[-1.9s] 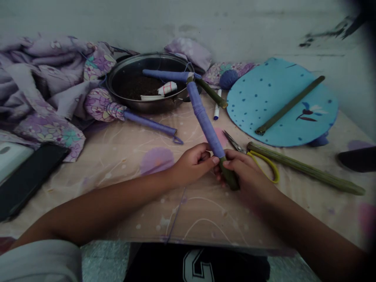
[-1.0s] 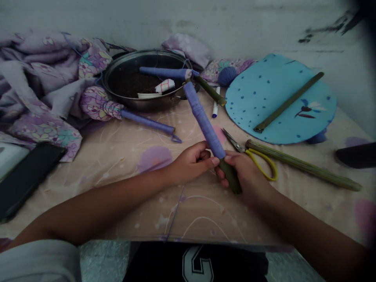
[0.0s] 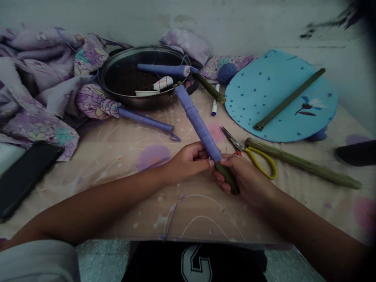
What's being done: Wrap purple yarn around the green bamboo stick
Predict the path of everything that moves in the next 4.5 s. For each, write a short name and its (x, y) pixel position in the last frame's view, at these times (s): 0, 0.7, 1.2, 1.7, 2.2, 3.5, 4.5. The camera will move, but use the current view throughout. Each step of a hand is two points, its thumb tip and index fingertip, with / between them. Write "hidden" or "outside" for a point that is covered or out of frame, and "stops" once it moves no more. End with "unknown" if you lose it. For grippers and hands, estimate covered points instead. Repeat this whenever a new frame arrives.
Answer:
green bamboo stick wrapped in purple yarn: (206, 139) (209, 138) (209, 135) (207, 128) (208, 132) (207, 132) (205, 130)
right hand: (218, 163)/(214, 169) (221, 157)/(215, 165) (220, 157)/(216, 161) (219, 159)/(214, 162) (221, 160)/(217, 162) (221, 161)/(212, 159) (217, 156)/(213, 155)

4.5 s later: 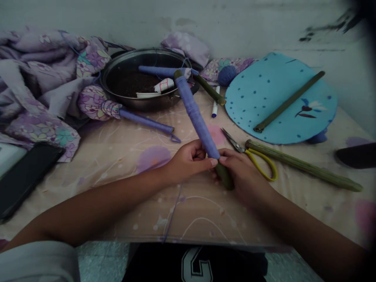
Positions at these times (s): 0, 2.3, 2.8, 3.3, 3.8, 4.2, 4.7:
green bamboo stick wrapped in purple yarn: (204, 132) (206, 134) (211, 133) (213, 141) (217, 125) (218, 131) (216, 137)
left hand: (220, 163)/(213, 156) (215, 151)/(200, 154) (217, 152)/(200, 153) (215, 157)/(207, 148) (212, 151)/(210, 147) (210, 148)/(205, 153) (214, 150)/(208, 154)
right hand: (216, 157)/(212, 157) (217, 226)/(228, 199) (203, 169)/(208, 148) (213, 161)/(209, 151) (216, 151)/(216, 141) (217, 150)/(218, 141) (220, 152)/(215, 146)

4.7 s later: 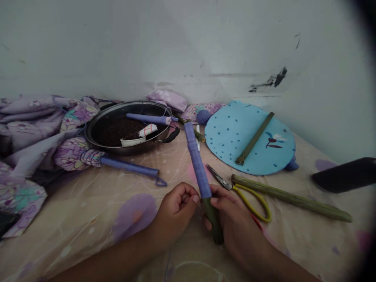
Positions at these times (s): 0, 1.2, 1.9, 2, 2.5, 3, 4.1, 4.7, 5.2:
green bamboo stick wrapped in purple yarn: (202, 180) (198, 184) (201, 185) (202, 185) (201, 184) (203, 189) (201, 187) (202, 186) (202, 183)
purple yarn strand: (170, 257) (169, 263) (169, 263) (169, 264) (168, 263) (168, 264) (168, 264) stops
left hand: (202, 196)/(197, 200) (207, 203)/(202, 198) (206, 204)/(206, 197) (208, 206)/(207, 199) (210, 205)/(209, 199) (211, 212)/(210, 200) (210, 211)/(207, 199) (209, 210)/(201, 199) (206, 207)/(198, 197)
right hand: (208, 199)/(203, 190) (204, 209)/(199, 205) (206, 209)/(202, 203) (208, 208)/(203, 207) (205, 203)/(200, 199) (207, 209)/(205, 210) (207, 210)/(203, 203) (210, 212)/(205, 205) (206, 207)/(205, 198)

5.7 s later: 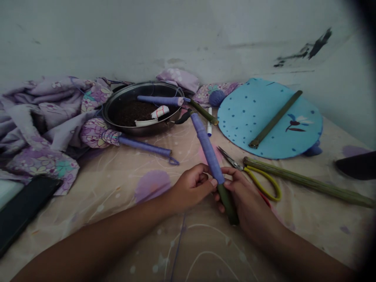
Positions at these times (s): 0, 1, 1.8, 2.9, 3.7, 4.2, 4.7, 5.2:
green bamboo stick wrapped in purple yarn: (214, 166) (216, 160) (214, 166) (213, 158) (211, 157) (210, 160) (216, 162) (216, 162)
left hand: (221, 182)/(218, 179) (219, 182)/(218, 174) (224, 187)/(222, 177) (217, 182)/(218, 169) (218, 180)/(215, 170) (222, 185)/(216, 175) (220, 185)/(216, 174) (220, 184)/(217, 172)

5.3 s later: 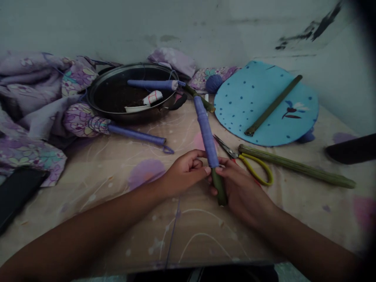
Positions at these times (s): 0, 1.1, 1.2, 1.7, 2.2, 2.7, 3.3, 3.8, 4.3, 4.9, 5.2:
green bamboo stick wrapped in purple yarn: (210, 149) (205, 150) (204, 150) (209, 149) (208, 147) (205, 139) (206, 145) (209, 149) (208, 145) (210, 151) (213, 151)
left hand: (215, 170)/(212, 160) (215, 171)/(207, 164) (214, 171)/(207, 163) (215, 174)/(209, 166) (213, 171)/(207, 163) (212, 167)/(211, 162) (212, 168)/(210, 164) (216, 174)/(210, 168) (215, 171)/(206, 167) (216, 174)/(207, 171) (216, 173)/(213, 169)
right hand: (214, 168)/(213, 163) (217, 175)/(212, 166) (216, 178)/(212, 166) (217, 174)/(213, 168) (213, 171)/(212, 164) (215, 169)/(209, 165) (215, 170)/(212, 166) (217, 173)/(212, 171) (215, 176)/(211, 171) (217, 175)/(214, 175) (213, 176)/(213, 174)

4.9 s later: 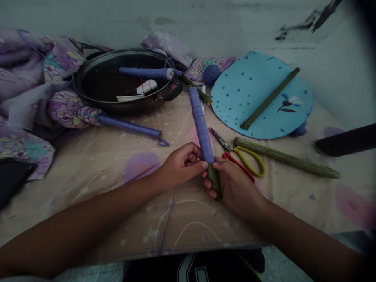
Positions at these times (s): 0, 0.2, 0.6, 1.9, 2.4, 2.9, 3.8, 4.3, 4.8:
green bamboo stick wrapped in purple yarn: (205, 143) (208, 143) (205, 135) (215, 123) (210, 129) (214, 129) (209, 140) (209, 139) (207, 130)
left hand: (210, 165)/(202, 162) (211, 165)/(207, 161) (209, 163)/(205, 154) (206, 156)/(206, 152) (198, 148)/(204, 152) (194, 143)/(204, 152) (194, 143)/(205, 154) (210, 161)/(206, 156) (209, 165)/(201, 166)
right hand: (211, 167)/(208, 166) (207, 167)/(207, 165) (208, 165)/(206, 157) (217, 154)/(211, 152) (214, 156)/(212, 157) (219, 148)/(208, 153) (215, 149)/(213, 163) (219, 159)/(212, 162) (216, 166)/(214, 165)

